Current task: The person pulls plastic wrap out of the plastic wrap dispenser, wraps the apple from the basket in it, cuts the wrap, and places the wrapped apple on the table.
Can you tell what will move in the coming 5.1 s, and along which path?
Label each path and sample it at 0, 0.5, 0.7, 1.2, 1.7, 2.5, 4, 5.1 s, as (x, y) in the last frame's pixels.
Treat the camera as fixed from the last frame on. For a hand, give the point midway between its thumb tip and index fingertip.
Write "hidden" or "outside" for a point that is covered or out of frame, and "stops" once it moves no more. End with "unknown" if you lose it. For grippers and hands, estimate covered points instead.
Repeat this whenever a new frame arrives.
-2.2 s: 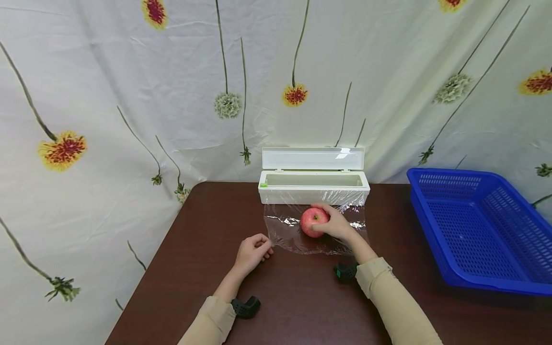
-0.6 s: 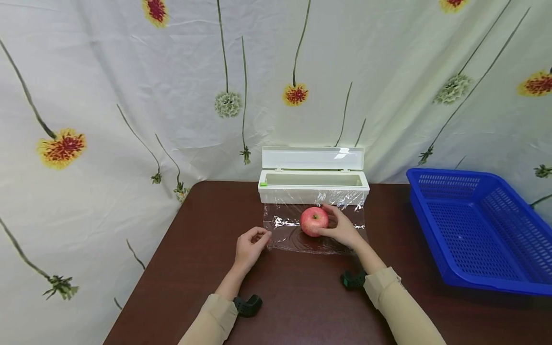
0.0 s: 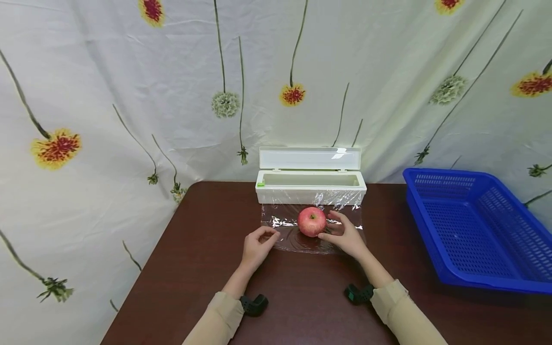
clear plastic wrap sheet: (310, 227) (310, 227) (310, 227) (310, 227) (311, 226) (311, 225) (312, 214) (313, 212)
left hand: (268, 233) (276, 235) (280, 239) (281, 243) (279, 244) (277, 243) (278, 223) (287, 220)
right hand: (315, 222) (320, 231) (321, 235) (324, 241) (325, 244) (324, 246) (322, 225) (316, 218)

